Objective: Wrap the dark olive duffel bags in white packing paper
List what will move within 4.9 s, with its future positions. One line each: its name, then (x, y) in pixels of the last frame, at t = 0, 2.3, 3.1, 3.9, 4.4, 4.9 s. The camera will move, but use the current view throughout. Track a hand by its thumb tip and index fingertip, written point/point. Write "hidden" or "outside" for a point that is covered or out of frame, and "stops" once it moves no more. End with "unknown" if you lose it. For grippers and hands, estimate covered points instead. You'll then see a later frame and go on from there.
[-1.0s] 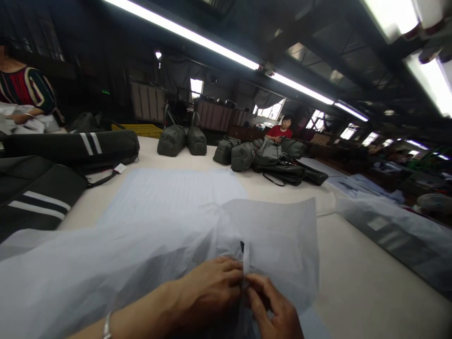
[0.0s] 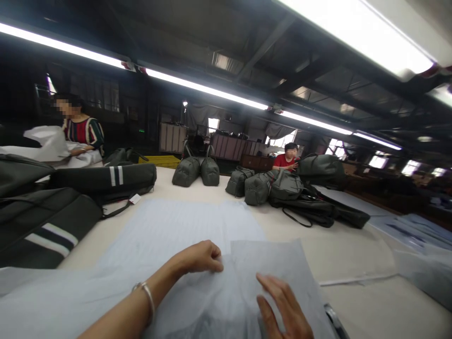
dark olive duffel bag: (191, 320) (213, 275) (225, 281) (209, 326) (209, 326) hidden
translucent white packing paper: (198, 292) (190, 287) (197, 294) (191, 304) (202, 280) (201, 261)
right hand: (262, 299)/(258, 277) (243, 325)/(238, 319) (244, 289)/(240, 292) (226, 312)/(223, 289) (247, 253)/(241, 253) (253, 245)/(238, 230)

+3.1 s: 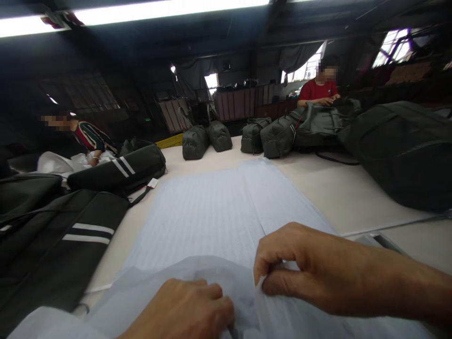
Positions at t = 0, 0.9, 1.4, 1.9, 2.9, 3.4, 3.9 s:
dark olive duffel bag: (212, 325) hidden hidden hidden outside stops
translucent white packing paper: (198, 297) (190, 312) (207, 272) (207, 244) (184, 300) (158, 307) outside
left hand: (213, 324)/(225, 335) (210, 229)/(213, 240) (232, 253)/(237, 237) unknown
right hand: (268, 290)/(261, 295) (245, 317)/(241, 273) (269, 222)/(262, 222) (276, 213)/(251, 196) (304, 237)/(298, 236) (323, 309)/(324, 319) outside

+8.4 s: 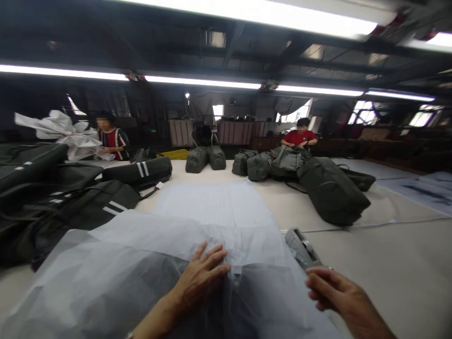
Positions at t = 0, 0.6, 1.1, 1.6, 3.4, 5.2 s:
translucent white packing paper: (173, 273) (159, 265) (155, 270) (152, 273) (145, 275) hidden
left hand: (213, 275)/(230, 270) (229, 274)/(237, 268) (229, 274)/(235, 270) (126, 270)/(122, 241) (104, 234)/(108, 228) unknown

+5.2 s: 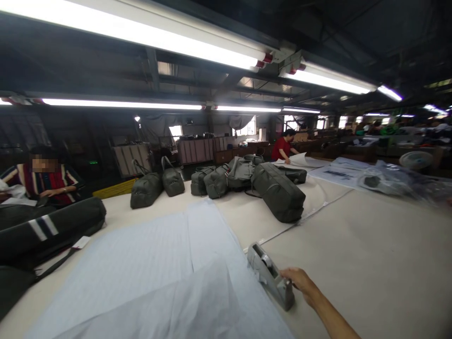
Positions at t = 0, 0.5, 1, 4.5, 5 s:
translucent white packing paper: hidden hidden outside (340, 227) (340, 227)
white packing paper sheet: (141, 259) (141, 259) (141, 259) (141, 259) outside

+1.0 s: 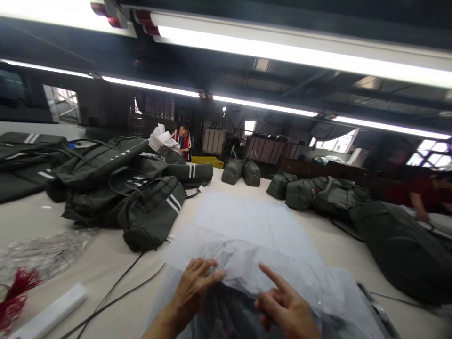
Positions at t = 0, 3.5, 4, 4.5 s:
translucent white packing paper: (251, 287) outside stops
white packing paper sheet: (247, 221) (247, 221) (244, 312) (243, 300)

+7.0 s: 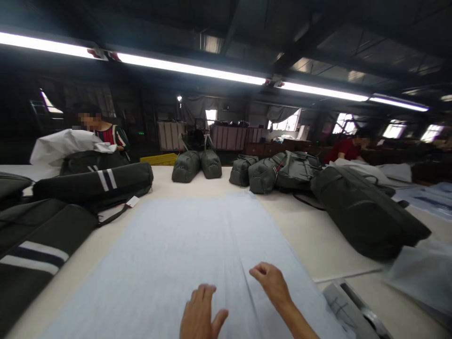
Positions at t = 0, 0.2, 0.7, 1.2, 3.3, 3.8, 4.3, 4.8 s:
white packing paper sheet: (198, 268) (202, 260) (201, 257) (198, 260) (203, 248) (200, 245) (200, 247) (202, 248)
right hand: (253, 275)/(255, 282) (257, 269)/(260, 266) (249, 277)/(254, 284) (216, 304)/(214, 280) (209, 257)/(212, 242) (208, 247)/(210, 234) (208, 255)/(210, 240) (209, 250)/(212, 243)

